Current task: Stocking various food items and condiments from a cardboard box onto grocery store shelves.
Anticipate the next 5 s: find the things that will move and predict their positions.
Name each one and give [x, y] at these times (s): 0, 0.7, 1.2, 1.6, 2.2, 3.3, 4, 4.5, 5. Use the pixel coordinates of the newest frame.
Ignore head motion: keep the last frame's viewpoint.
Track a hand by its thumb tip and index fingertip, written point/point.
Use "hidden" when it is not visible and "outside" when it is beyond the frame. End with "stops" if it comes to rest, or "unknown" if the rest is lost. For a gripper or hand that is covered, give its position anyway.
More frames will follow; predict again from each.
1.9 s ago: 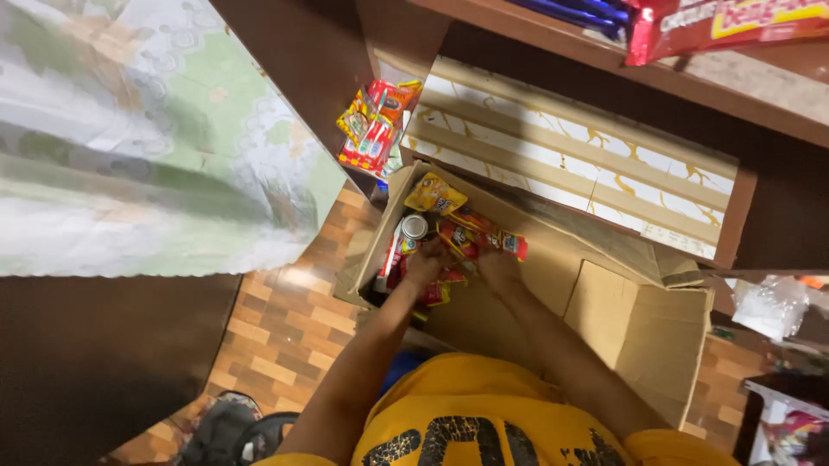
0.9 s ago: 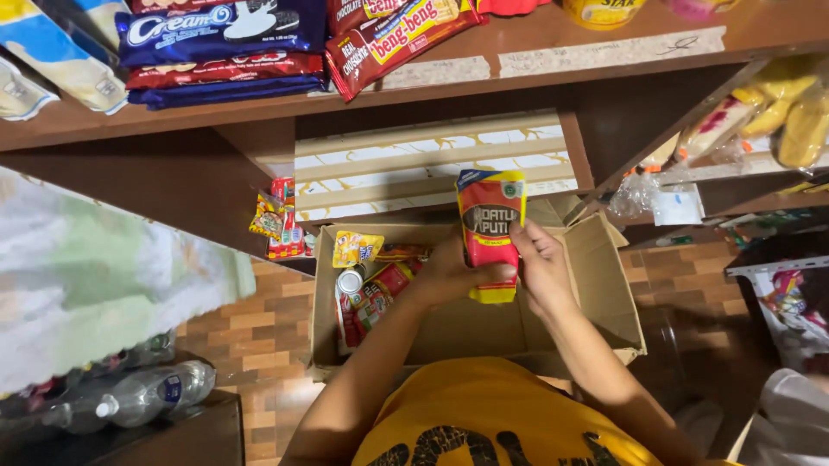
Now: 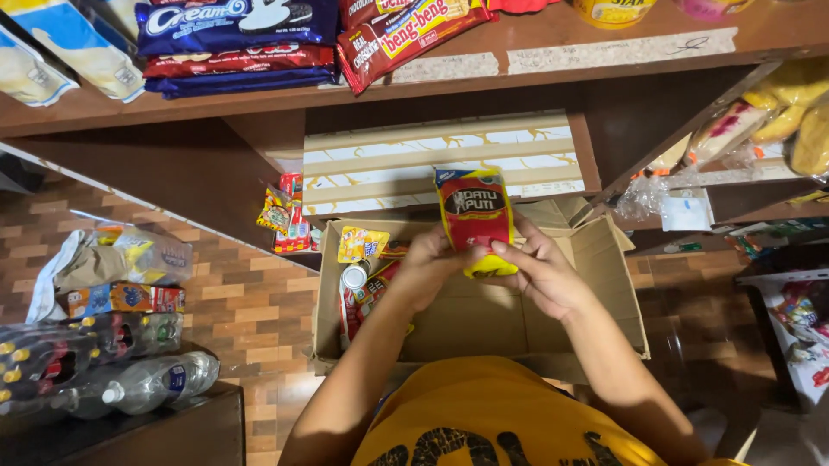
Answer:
red and yellow Datu Puti soy sauce pouch: [475, 220] [471, 229] [483, 230] [485, 227] [494, 218] [447, 228] [469, 205] outside hidden
left hand: [481, 252]/[481, 225] [486, 262]/[481, 222] [488, 265]/[496, 235] [474, 265]/[490, 251] [489, 282]/[477, 247] [465, 267]/[464, 240] [467, 253]/[439, 200] [531, 101]/outside unknown
right hand: [501, 246]/[499, 206] [499, 239]/[505, 205] [499, 214]/[474, 217] [503, 227]/[479, 221] [511, 220]/[488, 213] [484, 247]/[473, 229] [494, 234]/[489, 206] [577, 51]/outside unknown

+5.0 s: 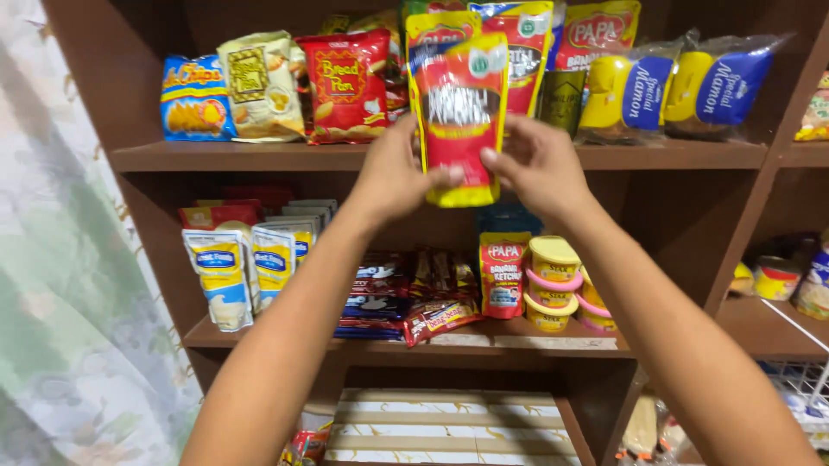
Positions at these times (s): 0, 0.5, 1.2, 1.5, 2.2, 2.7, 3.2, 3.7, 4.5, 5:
red and yellow Datu Puti soy sauce pouch: [461, 122] [443, 77] [443, 85] [443, 87] [432, 82] [431, 82] [430, 83] [429, 76] hidden hidden
left hand: [463, 177]/[445, 123] [445, 126]/[422, 74] [441, 146]/[415, 89] [439, 144]/[412, 93] [439, 138]/[410, 116] [435, 139]/[417, 118] [437, 140]/[419, 120] [443, 208]/[428, 187] outside outside
right hand: [482, 154]/[480, 129] [457, 108]/[462, 79] [448, 137]/[478, 74] [446, 141]/[478, 82] [442, 135]/[467, 84] [441, 133]/[462, 91] [448, 135]/[456, 102] [485, 216]/[489, 189] outside outside

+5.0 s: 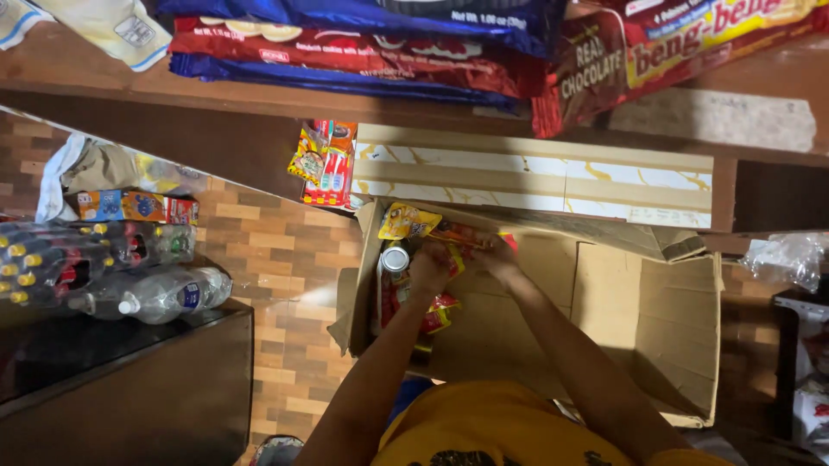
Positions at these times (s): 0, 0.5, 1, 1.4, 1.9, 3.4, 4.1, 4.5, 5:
orange Lorins Patis pouch: [459, 234] [452, 237] [498, 242] [501, 258] [501, 268] [517, 240] [631, 139] outside outside
left hand: [449, 259]/[445, 258] [428, 239]/[430, 232] [487, 254]/[503, 245] [508, 307]/[510, 267] [477, 234]/[473, 249] [504, 297]/[492, 239] [592, 236]/[587, 124] [677, 94]/outside [700, 47]/outside
right hand: [472, 251]/[474, 238] [464, 257]/[457, 246] [534, 218]/[514, 196] [524, 240]/[509, 231] [541, 246]/[519, 237] [518, 279]/[528, 231] [605, 203]/[657, 112] [698, 68]/outside [735, 22]/outside

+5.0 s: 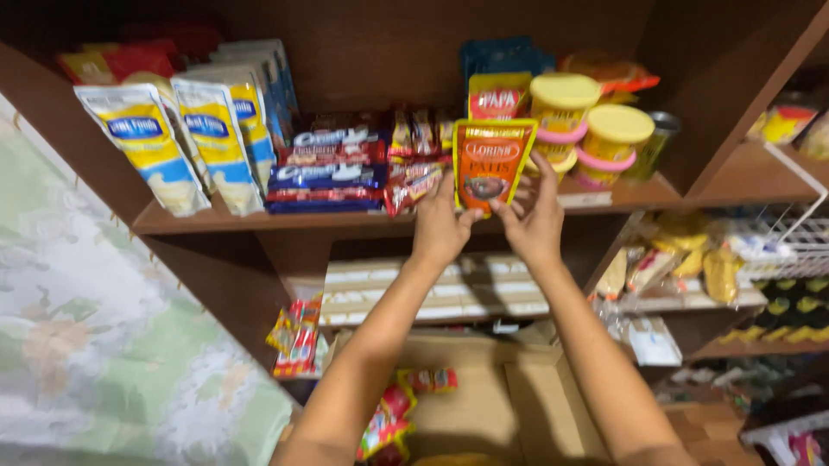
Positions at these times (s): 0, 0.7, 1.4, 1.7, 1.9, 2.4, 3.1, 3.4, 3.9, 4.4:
left hand: [481, 213]/[461, 172] [480, 212]/[456, 179] [479, 219]/[479, 203] [478, 220]/[479, 205] [477, 218]/[473, 210] [477, 217]/[469, 210] [476, 219]/[469, 215] [472, 263]/[468, 252] [412, 379]/[408, 369] [427, 414]/[423, 409]
right hand: [492, 203]/[530, 157] [492, 211]/[501, 189] [492, 211]/[499, 188] [494, 212]/[498, 192] [492, 213]/[497, 202] [486, 212]/[493, 210] [488, 219]/[494, 214] [484, 260]/[485, 251] [457, 384]/[443, 370] [464, 404]/[468, 378]

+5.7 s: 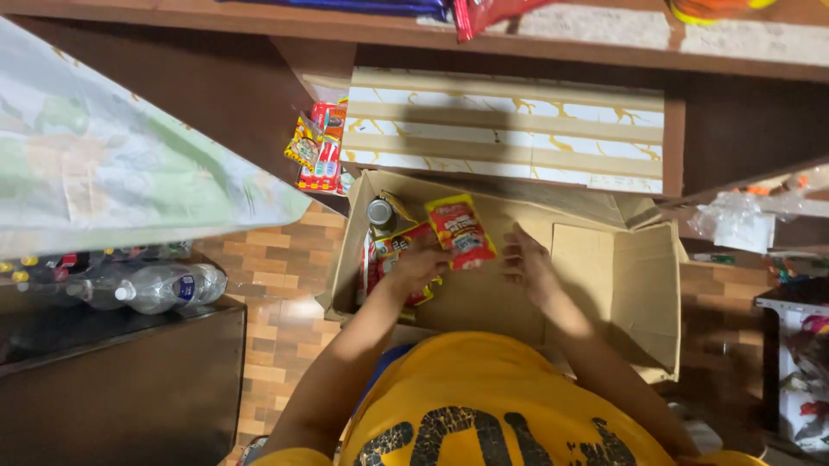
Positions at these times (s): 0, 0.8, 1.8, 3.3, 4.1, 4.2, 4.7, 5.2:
Papa banana ketchup pouch: [460, 232] [473, 243] [492, 212] [537, 203] hidden hidden hidden hidden
left hand: [453, 260]/[458, 248] [445, 206]/[446, 200] [475, 260]/[464, 200] [502, 234]/[501, 188] unknown
right hand: [510, 233]/[498, 240] [480, 246]/[470, 236] [493, 246]/[488, 206] [545, 226]/[552, 182] unknown

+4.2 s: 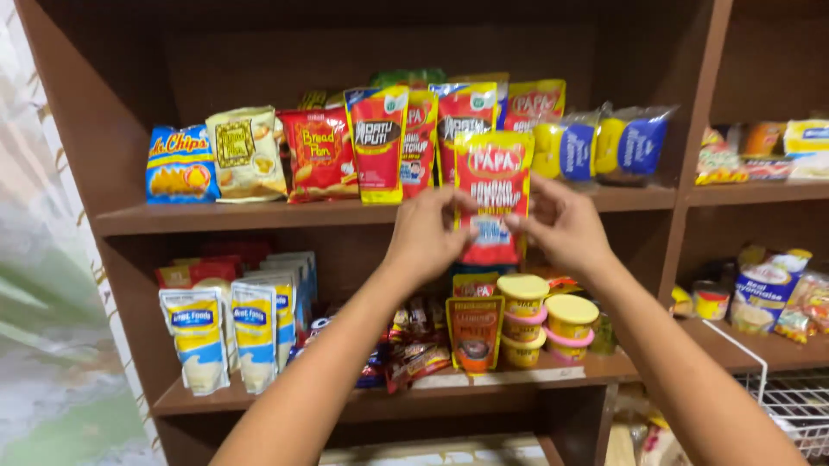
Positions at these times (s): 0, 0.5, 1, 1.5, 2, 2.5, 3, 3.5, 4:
Papa banana ketchup pouch: [492, 197] [500, 149] [492, 142] [474, 136] [488, 129] [486, 129] [490, 129] [498, 125] [500, 162]
left hand: [477, 237]/[468, 209] [484, 196]/[475, 159] [476, 190]/[463, 152] [452, 178]/[454, 148] [471, 180]/[453, 161] [470, 180]/[451, 163] [470, 178]/[450, 165] [475, 174]/[451, 164] [427, 375]/[418, 363]
right hand: [509, 221]/[516, 175] [507, 175]/[534, 124] [498, 173]/[524, 115] [487, 184]/[490, 147] [482, 188]/[476, 158] [480, 187]/[477, 161] [480, 188]/[477, 163] [484, 184]/[489, 160] [459, 362]/[457, 353]

